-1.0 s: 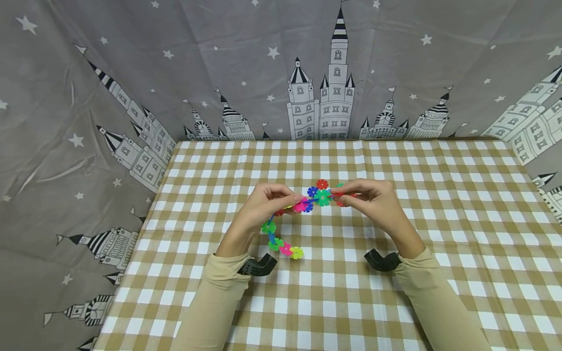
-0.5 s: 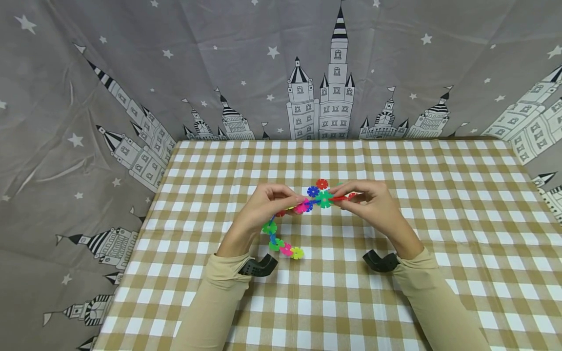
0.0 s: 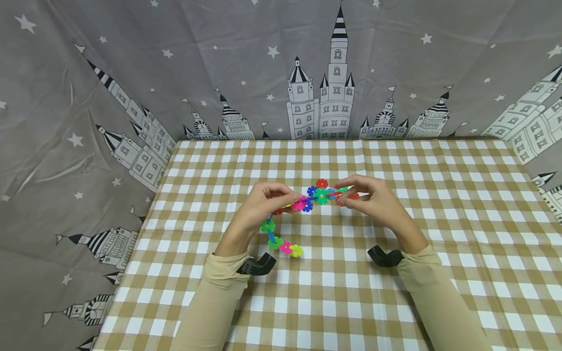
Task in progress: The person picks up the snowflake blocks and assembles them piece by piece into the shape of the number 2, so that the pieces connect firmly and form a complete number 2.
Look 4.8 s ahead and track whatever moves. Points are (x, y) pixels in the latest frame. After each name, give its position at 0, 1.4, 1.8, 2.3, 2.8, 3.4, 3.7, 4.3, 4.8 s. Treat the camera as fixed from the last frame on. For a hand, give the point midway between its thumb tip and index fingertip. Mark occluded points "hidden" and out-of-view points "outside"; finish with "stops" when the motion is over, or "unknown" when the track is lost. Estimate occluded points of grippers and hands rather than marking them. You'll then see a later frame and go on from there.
red snowflake block: (354, 197) (357, 198) (351, 184) (348, 184) (347, 186) (348, 188) (347, 189) stops
right hand: (327, 194) (344, 198) (338, 185) (337, 180) (338, 183) (336, 184) (335, 185) (335, 188) (332, 190)

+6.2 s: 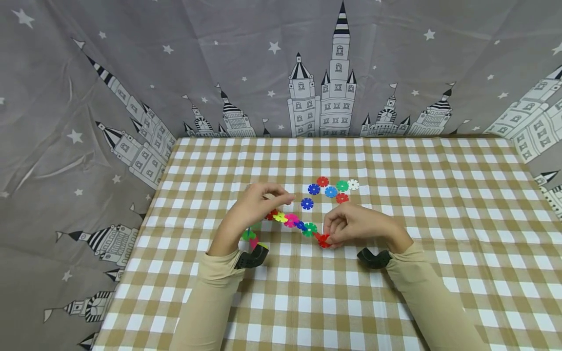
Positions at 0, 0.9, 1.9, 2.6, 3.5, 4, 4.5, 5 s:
multicolored snowflake block chain: (291, 220) (319, 160) (308, 165) (311, 167) (312, 168) (308, 166) (319, 174) (324, 174)
red snowflake block: (324, 240) (326, 201) (316, 207) (313, 203) (315, 209) (311, 207) (317, 215) (323, 213)
left hand: (282, 199) (305, 197) (297, 186) (299, 187) (299, 188) (296, 187) (304, 194) (249, 158)
right hand: (318, 239) (318, 201) (308, 207) (307, 202) (313, 189) (324, 182) (313, 195) (318, 194)

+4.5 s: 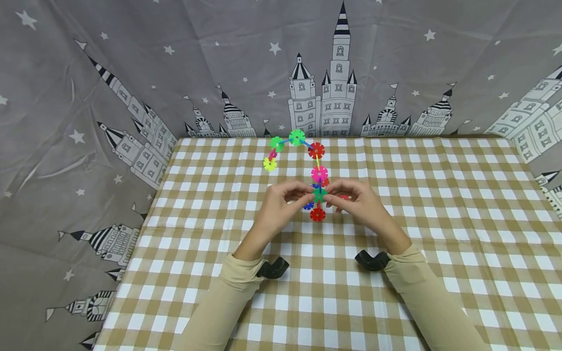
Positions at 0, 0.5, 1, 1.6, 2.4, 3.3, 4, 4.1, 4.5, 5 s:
red snowflake block: (318, 214) (323, 213) (326, 218) (327, 217) (328, 218) (331, 208) (321, 212) (321, 212) (317, 211) (307, 209)
left hand: (304, 194) (249, 158) (261, 162) (262, 163) (262, 162) (263, 160) (307, 194) (307, 195) (308, 195) (299, 190)
right hand: (313, 195) (319, 194) (320, 196) (321, 196) (321, 197) (324, 188) (314, 192) (313, 192) (313, 193) (327, 199)

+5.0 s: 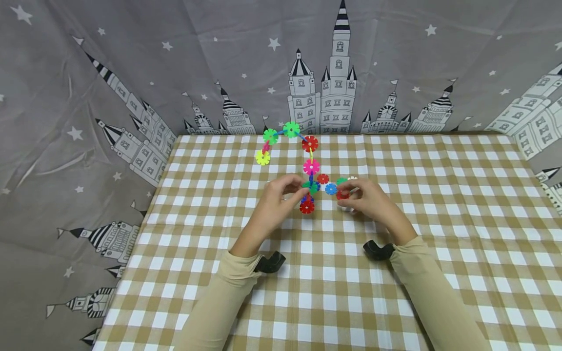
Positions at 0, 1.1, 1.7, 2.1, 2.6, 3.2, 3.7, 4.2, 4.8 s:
multicolored snowflake block chain: (311, 167) (312, 169) (312, 169) (313, 170) (320, 177) (327, 185) (336, 177) (332, 180) (324, 169)
red snowflake block: (306, 207) (304, 209) (304, 209) (305, 211) (305, 216) (305, 221) (309, 211) (307, 216) (303, 208)
orange-red snowflake block: (342, 194) (342, 195) (341, 196) (340, 204) (329, 201) (331, 199) (337, 191) (334, 193) (329, 194)
left hand: (298, 188) (298, 191) (298, 191) (299, 192) (302, 197) (306, 203) (306, 198) (308, 197) (301, 187)

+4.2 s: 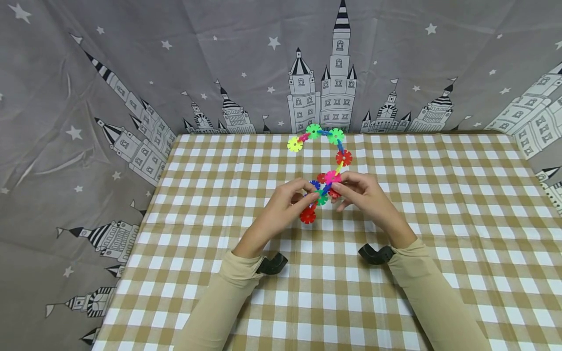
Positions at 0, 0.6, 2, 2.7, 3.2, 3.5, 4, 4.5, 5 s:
multicolored snowflake block chain: (332, 179) (325, 169) (329, 168) (329, 170) (331, 170) (329, 169) (319, 158) (311, 154) (304, 151)
red snowflake block: (307, 215) (303, 208) (301, 206) (301, 207) (304, 206) (302, 205) (299, 201) stops
orange-red snowflake block: (335, 193) (329, 193) (311, 204) (307, 204) (308, 205) (307, 205) (303, 203) (310, 198) (312, 194)
left hand: (308, 196) (301, 187) (301, 182) (299, 182) (301, 183) (300, 182) (293, 177) stops
right hand: (321, 187) (319, 190) (302, 207) (298, 209) (299, 210) (296, 210) (297, 206) (293, 206) (296, 202)

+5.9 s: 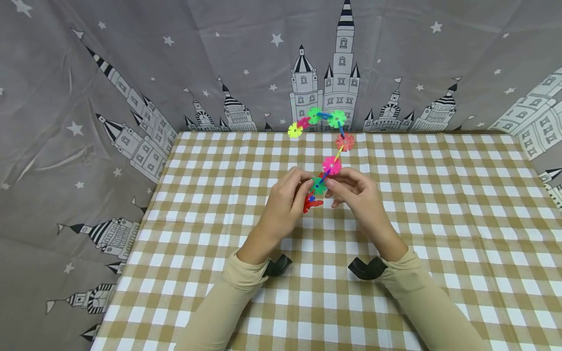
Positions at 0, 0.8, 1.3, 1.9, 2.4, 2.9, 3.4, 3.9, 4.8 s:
multicolored snowflake block chain: (332, 166) (341, 173) (342, 172) (336, 173) (335, 172) (323, 162) (320, 160) (318, 159) (313, 156)
red snowflake block: (306, 205) (303, 197) (305, 198) (305, 203) (300, 197) (295, 198) (293, 199) stops
orange-red snowflake block: (315, 204) (313, 200) (313, 200) (315, 206) (311, 206) (304, 200) stops
left hand: (302, 181) (317, 189) (314, 187) (310, 185) (307, 186) (296, 178) (294, 177) (292, 176) (289, 174)
right hand: (316, 179) (321, 179) (321, 179) (317, 183) (315, 184) (306, 193) (299, 199) (300, 198) (311, 194)

